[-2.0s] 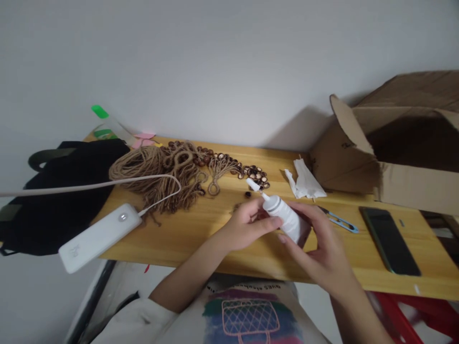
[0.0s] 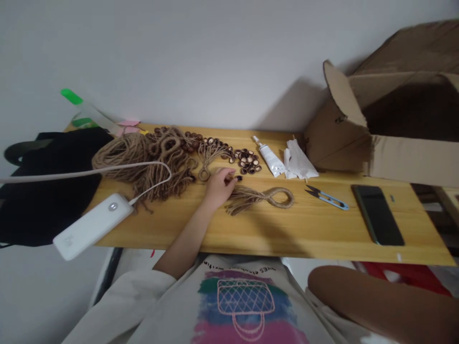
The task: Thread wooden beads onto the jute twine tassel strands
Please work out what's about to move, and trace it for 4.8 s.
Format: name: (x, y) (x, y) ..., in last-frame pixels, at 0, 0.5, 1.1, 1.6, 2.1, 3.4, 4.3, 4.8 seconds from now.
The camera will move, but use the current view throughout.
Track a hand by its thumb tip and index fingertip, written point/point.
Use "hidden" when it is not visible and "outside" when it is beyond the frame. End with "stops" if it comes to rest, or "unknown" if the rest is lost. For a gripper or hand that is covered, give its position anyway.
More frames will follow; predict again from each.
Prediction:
jute twine tassel with ring: (260, 198) (260, 198) (260, 198) (251, 200) (250, 201) (251, 201) (247, 206) (247, 207)

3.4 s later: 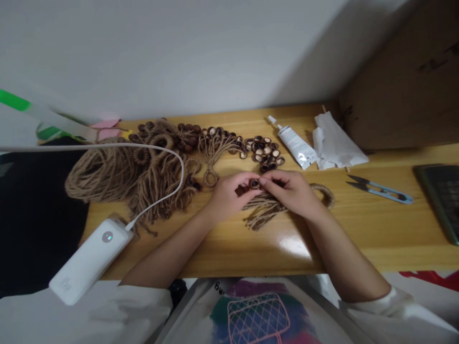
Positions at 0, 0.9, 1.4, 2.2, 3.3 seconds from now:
dark wooden bead: (255, 183) (254, 186) (255, 186) (246, 175) (245, 173)
left hand: (259, 192)/(260, 179) (247, 188)/(257, 183) (247, 188)/(258, 181) (250, 179)/(248, 171) (248, 179)/(247, 171)
right hand: (261, 180)/(259, 188) (251, 190)/(255, 183) (252, 190)/(255, 184) (267, 185)/(265, 187) (276, 181)/(270, 178)

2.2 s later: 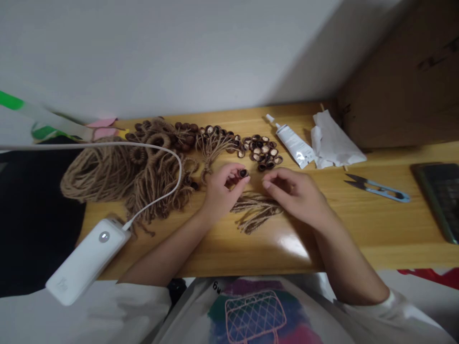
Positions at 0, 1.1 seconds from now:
right hand: (264, 184)/(262, 186) (273, 181)/(267, 177)

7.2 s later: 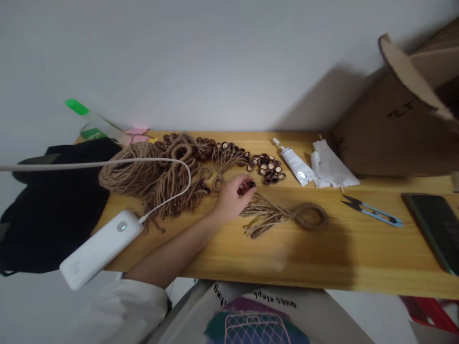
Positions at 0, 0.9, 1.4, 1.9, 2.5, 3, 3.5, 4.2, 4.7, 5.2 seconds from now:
jute twine tassel with ring: (282, 215) (283, 216) (274, 218) (273, 213) (270, 215) (281, 218) (282, 214) (281, 205) stops
dark wooden bead: (251, 184) (247, 182) (247, 180) (244, 178) (246, 180) (246, 180) (246, 181) (248, 182) stops
left hand: (253, 190)/(254, 183) (250, 186)/(251, 178) (248, 186)/(250, 177) (248, 184)/(248, 176) (248, 184)/(248, 176) (249, 185)/(248, 177) (249, 186)/(249, 177) (250, 187)/(251, 178) stops

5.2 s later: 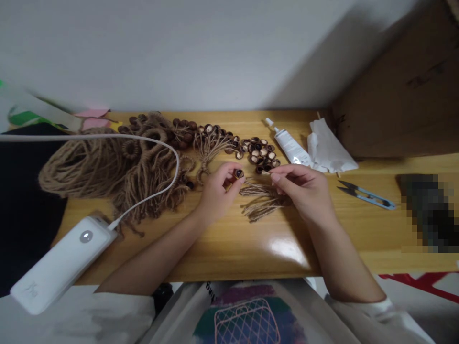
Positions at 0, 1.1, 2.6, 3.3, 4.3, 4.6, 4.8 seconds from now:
dark wooden bead: (239, 174) (247, 180) (247, 181) (246, 181) (249, 180) stops
left hand: (242, 180)/(243, 170) (247, 185)/(254, 175) (248, 186)/(254, 177) (246, 185)/(252, 176) (249, 187)/(258, 169) stops
right hand: (271, 176)/(270, 173) (264, 181)/(261, 183) (262, 183)/(259, 183) (262, 183)/(259, 184) (253, 186)/(248, 176) stops

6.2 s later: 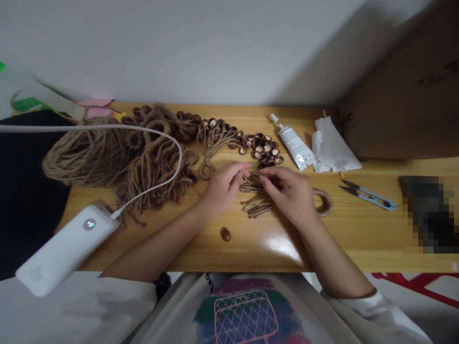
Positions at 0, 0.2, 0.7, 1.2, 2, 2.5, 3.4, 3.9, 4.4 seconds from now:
jute twine tassel with ring: (271, 203) (269, 204) (283, 197) (282, 199) (287, 198) (300, 195) (300, 197) (304, 202) (307, 201)
dark wooden bead: (225, 234) (225, 234) (227, 248) (228, 259) (266, 209) (252, 176) (249, 176) (253, 181) (253, 185)
left hand: (242, 173)/(253, 168) (242, 173)/(252, 170) (237, 172)/(247, 172) (236, 173)/(248, 174) (242, 173)/(249, 171) (249, 183)/(254, 167) (252, 180)/(254, 173) (257, 187)/(256, 178) (255, 185)/(256, 182)
right hand: (263, 178)/(257, 174) (264, 182)/(258, 180) (211, 259)/(208, 249) (223, 272)/(223, 255) (269, 220)/(262, 216) (256, 165)/(257, 185) (263, 172)/(254, 188) (254, 189)/(251, 174) (253, 191)/(249, 179)

